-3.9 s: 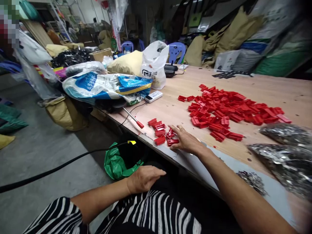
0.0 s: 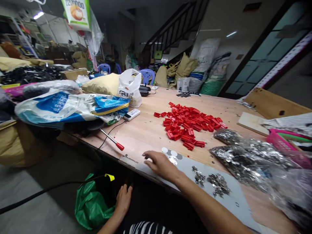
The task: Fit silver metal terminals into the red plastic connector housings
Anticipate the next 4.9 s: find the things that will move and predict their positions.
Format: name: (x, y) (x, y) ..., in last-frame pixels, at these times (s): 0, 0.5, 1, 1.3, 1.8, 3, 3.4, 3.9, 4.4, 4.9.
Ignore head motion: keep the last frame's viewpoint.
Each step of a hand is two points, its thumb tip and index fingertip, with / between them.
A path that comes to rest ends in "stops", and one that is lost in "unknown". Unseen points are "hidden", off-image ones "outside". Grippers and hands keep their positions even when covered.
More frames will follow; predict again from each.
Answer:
red plastic connector housing: (188, 146) (188, 146) (179, 146) (171, 160) (167, 169) (173, 174) (174, 176) (175, 178) (176, 180) (177, 182)
small yellow-handled pick tool: hidden hidden hidden hidden (205, 169) hidden hidden (194, 178) (191, 184) (195, 183)
left hand: (130, 186)/(131, 186) (141, 194)/(145, 184) (161, 167)/(160, 157) (173, 162)/(167, 150) (170, 166)/(167, 158) (174, 172)/(171, 165) (175, 174)/(169, 167) (180, 185)/(174, 172) (179, 186)/(177, 173) (180, 188)/(178, 175)
right hand: (146, 161)/(142, 155) (191, 147)/(192, 146) (181, 147)/(182, 151) (175, 163)/(173, 168) (198, 170)/(197, 171) (189, 172)/(186, 168) (195, 174)/(193, 174) (188, 177)/(188, 178) (186, 182)/(183, 183) (187, 182)/(182, 182)

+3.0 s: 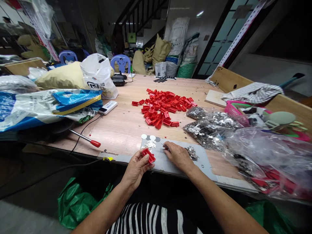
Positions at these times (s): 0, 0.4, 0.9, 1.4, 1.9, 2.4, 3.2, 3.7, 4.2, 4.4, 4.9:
red plastic connector housing: (148, 156) (150, 157) (150, 159) (151, 161) (152, 162) (154, 168) (140, 159) (139, 159) (144, 161) stops
small yellow-handled pick tool: hidden hidden (168, 154) (165, 160) (168, 159) (166, 162) hidden hidden (158, 157) (158, 158) (163, 159)
left hand: (149, 154)/(148, 148) (150, 156)/(147, 151) (155, 164)/(150, 154) (155, 164)/(153, 154) (155, 166)/(153, 155) (159, 173)/(159, 162) (144, 163)/(139, 155) (143, 162)/(140, 154) (148, 165)/(147, 153) (150, 166)/(150, 154) (151, 164)/(149, 155)
right hand: (166, 150)/(164, 147) (170, 150)/(170, 151) (163, 155)/(163, 156) (161, 160)/(158, 161) (161, 160)/(158, 160) (158, 166)/(163, 164) (153, 155)/(153, 154) (153, 150)/(152, 151) (149, 159)/(152, 156) (150, 161)/(153, 158) (159, 160)/(155, 156)

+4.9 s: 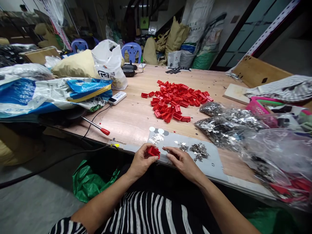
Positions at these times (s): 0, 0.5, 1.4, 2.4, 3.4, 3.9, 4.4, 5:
right hand: (167, 154)/(163, 149) (166, 158)/(162, 157) stops

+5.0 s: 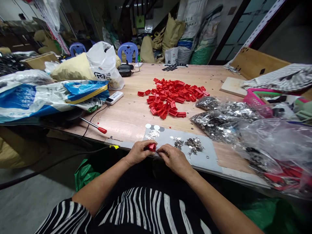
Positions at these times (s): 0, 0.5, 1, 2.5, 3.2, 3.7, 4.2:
red plastic connector housing: (152, 148) (152, 148) (153, 146) (125, 132) stops
red plastic connector housing: hidden hidden (173, 112) (173, 112) (170, 118) (162, 125) (148, 142)
small yellow-handled pick tool: hidden (160, 151) (169, 153) hidden hidden hidden hidden
left hand: (155, 153)/(157, 145) (154, 153)/(156, 145) (151, 141)/(150, 143) (133, 132)/(124, 124) (152, 142)/(151, 136) (154, 143)/(150, 133) (152, 145)/(149, 140)
right hand: (161, 153)/(157, 152) (161, 152)/(158, 149) (163, 151)/(157, 140) (175, 120)/(171, 116) (175, 122)/(170, 120) (164, 124)/(166, 125) (166, 130)/(165, 131)

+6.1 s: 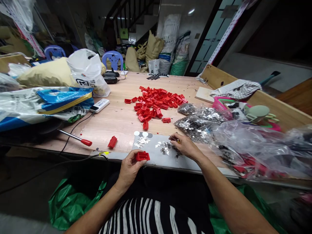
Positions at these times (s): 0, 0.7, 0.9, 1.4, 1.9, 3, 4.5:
red plastic connector housing: (142, 157) (146, 159) (147, 159) (146, 159) (147, 160) (147, 162) (148, 163)
small yellow-handled pick tool: (177, 139) hidden hidden hidden (181, 146) (193, 154) (195, 155)
left hand: (146, 160)/(143, 152) (149, 163)/(147, 155) (149, 163)/(146, 155) (149, 163)/(146, 155) (150, 164)/(147, 156) (150, 166)/(147, 158) (151, 167)/(148, 159)
right hand: (171, 141)/(169, 140) (174, 149)/(172, 145) (167, 149)/(164, 145) (182, 146)/(179, 143) (178, 147)/(174, 143) (189, 154)/(185, 150) (190, 154)/(188, 152)

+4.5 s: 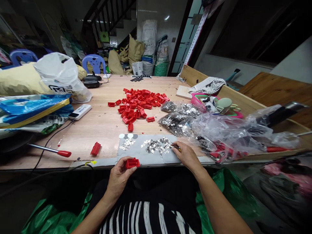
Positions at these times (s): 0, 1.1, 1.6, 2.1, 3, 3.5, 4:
red plastic connector housing: (133, 163) (134, 163) (143, 161) (142, 161) (139, 163) stops
small yellow-handled pick tool: (177, 148) (181, 151) (156, 156) (153, 158) (151, 162) (149, 162) (154, 157)
left hand: (135, 167)/(133, 159) (137, 167)/(134, 159) (145, 159)/(147, 158) (143, 160)/(144, 162) (143, 167)/(142, 158) stops
right hand: (173, 148)/(172, 146) (175, 150)/(174, 150) (153, 158)/(149, 157) (149, 159)/(148, 160) (149, 163)/(146, 165) (147, 163)/(144, 165) (147, 158)/(146, 157)

